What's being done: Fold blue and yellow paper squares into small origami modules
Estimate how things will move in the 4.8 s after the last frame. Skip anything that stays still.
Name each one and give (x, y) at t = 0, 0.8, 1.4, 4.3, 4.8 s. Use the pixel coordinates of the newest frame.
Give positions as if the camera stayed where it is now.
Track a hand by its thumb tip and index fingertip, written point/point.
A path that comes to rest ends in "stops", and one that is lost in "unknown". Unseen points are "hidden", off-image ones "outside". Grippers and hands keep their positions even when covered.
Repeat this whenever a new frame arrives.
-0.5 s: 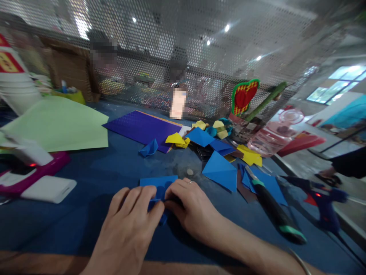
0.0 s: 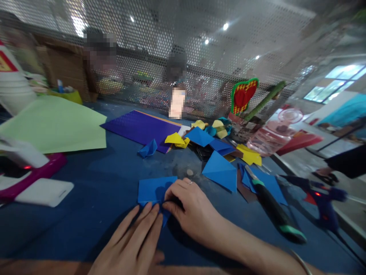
left hand: (153, 239)/(164, 220) (155, 250)/(167, 227) (150, 252)/(164, 226) (143, 228)/(150, 211) unknown
right hand: (165, 203)/(169, 205) (164, 202)/(170, 202) (164, 202)/(170, 202) (167, 219)/(159, 208) (168, 222)/(158, 206)

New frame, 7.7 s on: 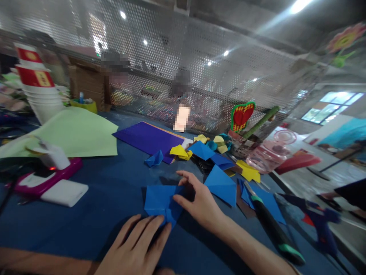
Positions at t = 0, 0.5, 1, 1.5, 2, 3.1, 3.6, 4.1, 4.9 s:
blue origami paper: (164, 203) (164, 203) (163, 204) (170, 200) (171, 206) (170, 215) (174, 205) (174, 214) (179, 217)
left hand: (166, 265)/(170, 227) (161, 256)/(170, 227) (163, 211)/(154, 191) (174, 205)/(167, 195) (167, 194)/(159, 200) (168, 199)/(162, 213) (168, 204)/(165, 192) (165, 204)/(161, 195) (162, 215)/(163, 202)
right hand: (177, 196)/(177, 173) (173, 203)/(172, 193) (174, 203)/(178, 188) (177, 208)/(171, 205) (176, 209)/(175, 207) (175, 225)/(173, 211) (179, 213)/(178, 202) (176, 223)/(176, 220) (181, 222)/(181, 223)

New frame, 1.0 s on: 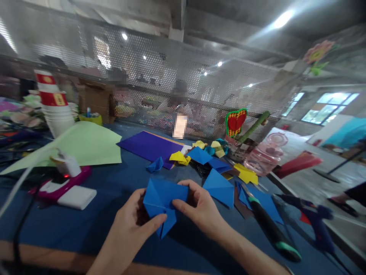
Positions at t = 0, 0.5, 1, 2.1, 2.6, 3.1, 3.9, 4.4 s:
blue origami paper: (164, 204) (169, 200) (171, 205) (170, 213) (173, 204) (173, 212) (177, 214) (180, 215)
left hand: (164, 209)/(155, 193) (173, 204)/(167, 197) (167, 194)/(160, 201) (168, 198)/(162, 211) (168, 202)/(165, 193) (165, 203)/(162, 196) (163, 212)/(163, 202) (164, 217)/(160, 219)
right hand: (173, 202)/(176, 190) (175, 205)/(171, 204) (174, 207)/(174, 206) (175, 222)/(173, 210) (178, 211)/(177, 202) (175, 219)/(175, 218) (179, 217)/(180, 219) (178, 219)/(176, 220)

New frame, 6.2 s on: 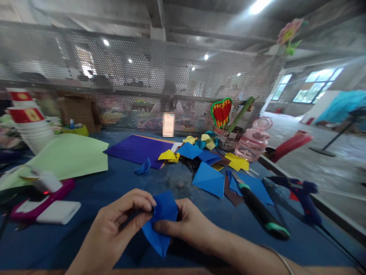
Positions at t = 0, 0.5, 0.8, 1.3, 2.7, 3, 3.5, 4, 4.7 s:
left hand: (148, 211)/(148, 213) (148, 210)/(157, 195) (150, 211)/(153, 211) (152, 209)/(147, 215) (157, 210)/(160, 212) (156, 211)/(159, 204) (157, 213)/(158, 215) (156, 212)/(158, 215) (153, 211)/(155, 204)
right hand: (155, 228)/(162, 229) (157, 227)/(160, 228) (162, 223)/(162, 228) (161, 218)/(161, 223) (163, 217)/(161, 223) (167, 215)/(167, 223) (167, 212)/(164, 215) stops

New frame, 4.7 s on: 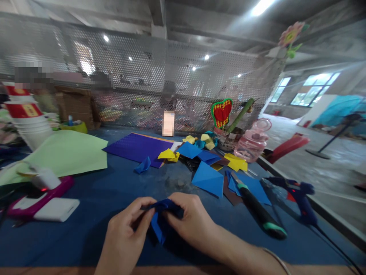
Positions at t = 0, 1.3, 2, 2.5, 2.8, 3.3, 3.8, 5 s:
blue origami paper: (160, 216) (159, 220) (159, 203) (164, 211) (161, 208) (160, 203) (160, 206) (150, 209)
left hand: (153, 210)/(155, 203) (153, 214)/(157, 215) (151, 205)/(145, 212) (159, 212)/(158, 210) (154, 208)/(148, 221) (158, 212)/(151, 213) (150, 233)/(166, 226) (140, 225)/(153, 225)
right hand: (167, 212)/(163, 214) (171, 217)/(161, 220) (165, 193)/(163, 201) (165, 214)/(166, 216) (161, 214)/(161, 207) (163, 204)/(164, 199) (165, 213)/(165, 192) (164, 227)/(154, 224)

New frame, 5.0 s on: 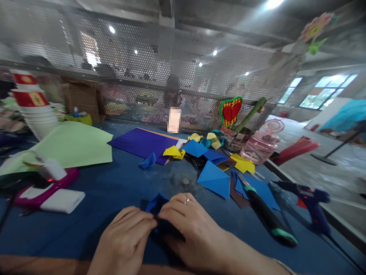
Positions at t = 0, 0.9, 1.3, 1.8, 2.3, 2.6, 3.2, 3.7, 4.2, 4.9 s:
left hand: (146, 223)/(159, 224) (153, 211)/(145, 226) (150, 214)/(147, 226) (151, 215)/(149, 225) (145, 219)/(151, 223) (146, 218)/(149, 225) (147, 215)/(145, 221) (150, 212)/(144, 224) (150, 212)/(144, 224) (148, 212)/(145, 216)
right hand: (170, 227)/(161, 223) (167, 215)/(172, 212) (171, 215)/(171, 208) (167, 218)/(169, 203) (166, 218)/(164, 218) (163, 222)/(168, 228) (166, 212)/(171, 220) (168, 214)/(170, 222) (167, 214)/(170, 222) (167, 214)/(178, 204)

